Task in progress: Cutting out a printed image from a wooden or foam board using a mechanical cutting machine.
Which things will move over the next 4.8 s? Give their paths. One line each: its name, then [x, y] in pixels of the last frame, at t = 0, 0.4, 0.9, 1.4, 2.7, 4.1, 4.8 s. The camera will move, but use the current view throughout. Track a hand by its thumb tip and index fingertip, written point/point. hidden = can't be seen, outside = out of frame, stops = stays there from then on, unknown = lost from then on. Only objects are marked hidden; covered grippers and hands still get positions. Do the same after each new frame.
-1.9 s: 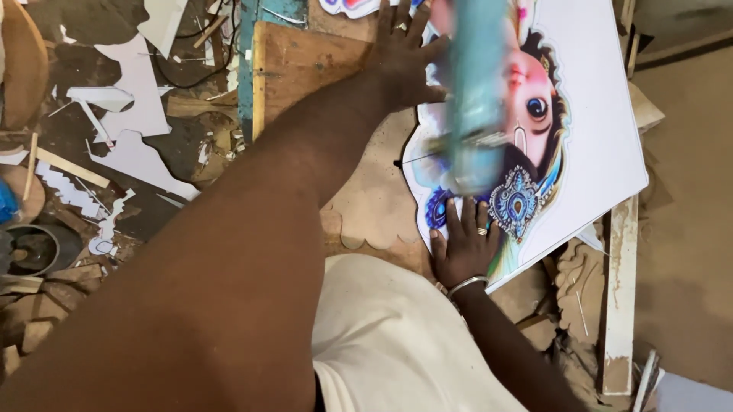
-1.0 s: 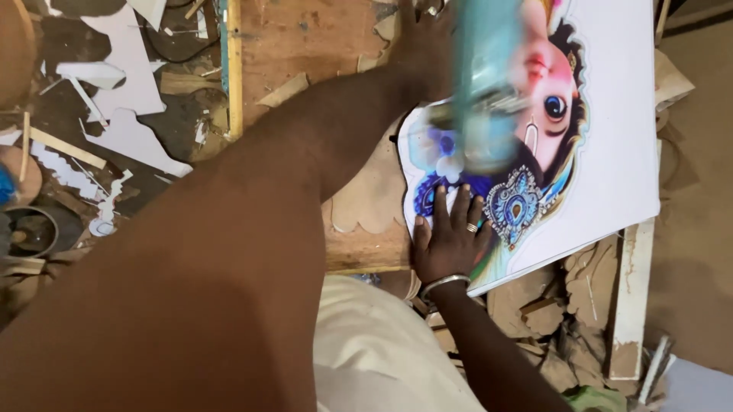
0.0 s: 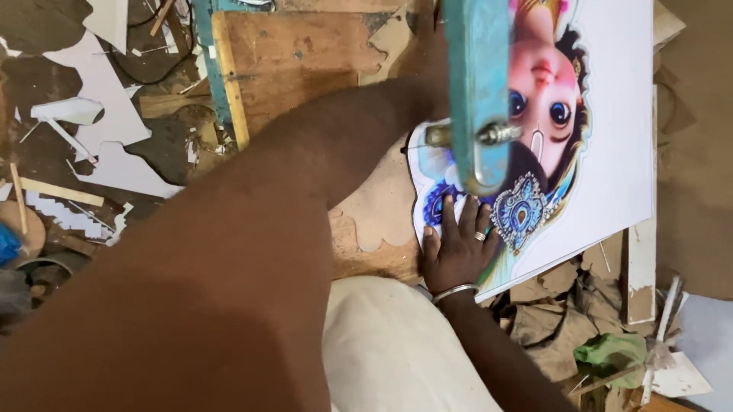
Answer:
white board printed with baby Krishna: [542, 74] [539, 73] [542, 75] [547, 75] [557, 93] [559, 96] [548, 78]
left hand: [478, 86]/[476, 39] [482, 95]/[479, 38] [487, 101]/[489, 35] [494, 97]/[495, 35] [501, 107]/[510, 49] [492, 90]/[480, 65] [488, 92]/[482, 55]
right hand: [428, 228]/[448, 198] [426, 227]/[446, 196] [423, 225]/[445, 196] [421, 222]/[444, 193] [419, 221]/[441, 192] [412, 227]/[444, 192] [419, 230]/[444, 194]

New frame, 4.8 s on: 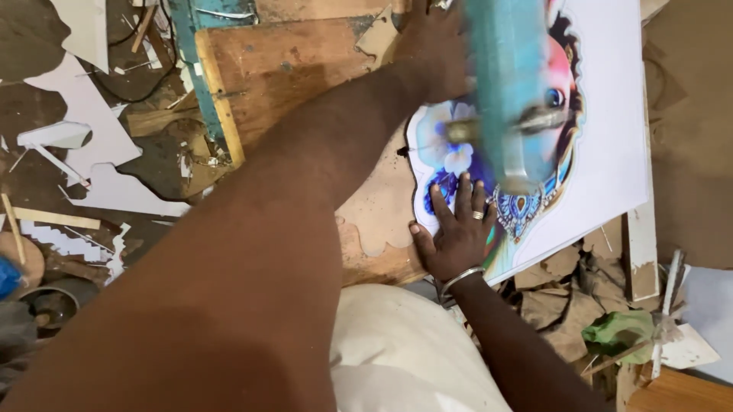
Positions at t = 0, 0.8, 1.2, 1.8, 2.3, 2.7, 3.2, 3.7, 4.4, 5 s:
white board printed with baby Krishna: [530, 64] [544, 57] [544, 62] [551, 59] [554, 59] [557, 61] [561, 70] [575, 47] [608, 53] [584, 19]
left hand: [471, 81]/[463, 43] [476, 76]/[473, 32] [483, 82]/[478, 29] [481, 80]/[469, 36] [473, 71]/[468, 34] [473, 64]/[473, 30] [433, 30]/outside [474, 225]/[492, 202] [503, 188]/[499, 152] [434, 140]/[418, 117]
right hand: [412, 226]/[434, 188] [415, 225]/[436, 188] [416, 224]/[436, 186] [419, 228]/[440, 188] [420, 225]/[440, 187] [420, 224]/[440, 187] [419, 220]/[441, 181] [430, 206]/[444, 165] [567, 174]/[584, 158] [580, 186]/[571, 178]

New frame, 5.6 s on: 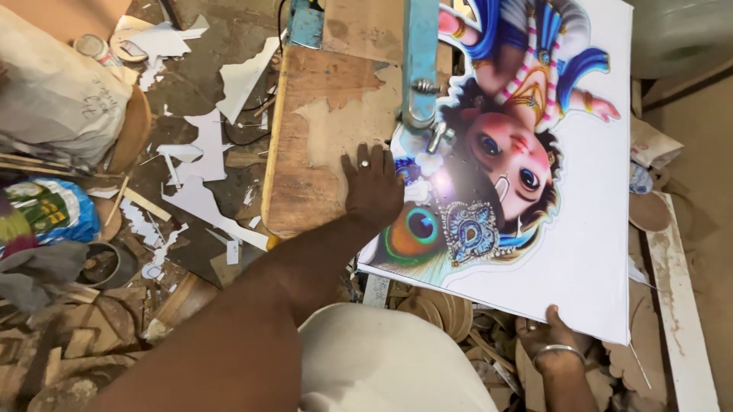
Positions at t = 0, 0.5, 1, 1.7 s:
white board printed with baby Krishna: [520, 145] [519, 155] [518, 166] [523, 187]
right hand: [553, 306]/[547, 304] [547, 316]/[541, 314] [542, 336]/[529, 337] [528, 362]/[514, 363]

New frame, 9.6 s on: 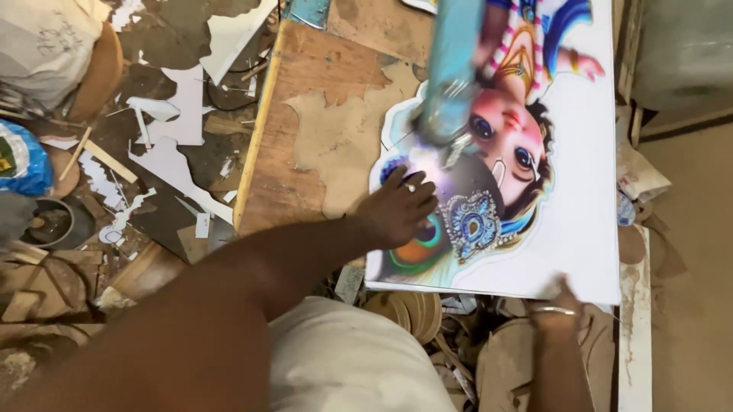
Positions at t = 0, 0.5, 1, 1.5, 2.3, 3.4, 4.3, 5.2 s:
white board printed with baby Krishna: [512, 120] [470, 56] [469, 51] [465, 51] [463, 51] [464, 37] [471, 44] [474, 45]
left hand: [426, 225]/[434, 198] [439, 212]/[449, 184] [441, 225]/[443, 214] [449, 216]/[457, 200] [452, 217]/[461, 200] [446, 214]/[461, 194] [441, 220]/[449, 211] [444, 220]/[459, 196]
right hand: [525, 309]/[515, 317] [504, 197]/[525, 206] [505, 184]/[533, 190] [511, 180]/[534, 182] [535, 184]/[511, 178] [511, 172]/[531, 180] [535, 187]/[531, 184] [515, 182]/[535, 191]

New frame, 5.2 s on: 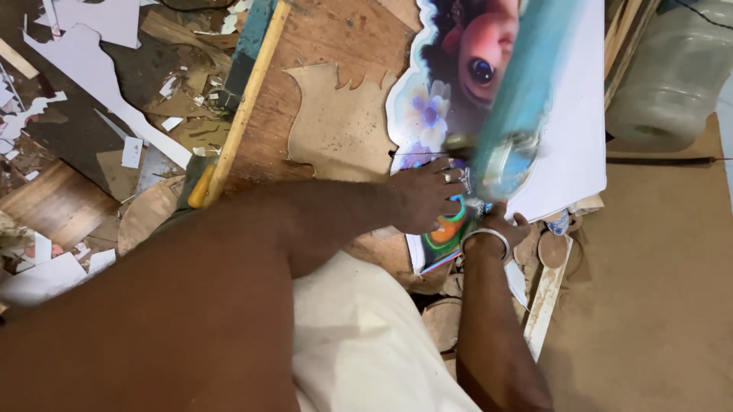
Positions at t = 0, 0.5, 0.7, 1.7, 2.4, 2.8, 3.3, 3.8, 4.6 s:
white board printed with baby Krishna: [512, 48] [512, 48] [509, 47] [531, 77] [531, 84] [528, 88] [541, 101] [543, 101] [536, 104]
left hand: [435, 231]/[454, 208] [434, 228]/[452, 208] [437, 227]/[455, 208] [445, 205]/[462, 194] [444, 211]/[458, 191] [445, 216]/[456, 199] [441, 227]/[447, 213] [464, 94]/[454, 50] [457, 110]/[454, 64]
right hand: [503, 199]/[517, 211] [507, 202]/[513, 208] [509, 205]/[518, 213] [499, 239]/[500, 233] [495, 244]/[516, 238] [493, 247]/[512, 244] [434, 217]/[453, 192] [422, 206]/[447, 181] [419, 211]/[440, 186]

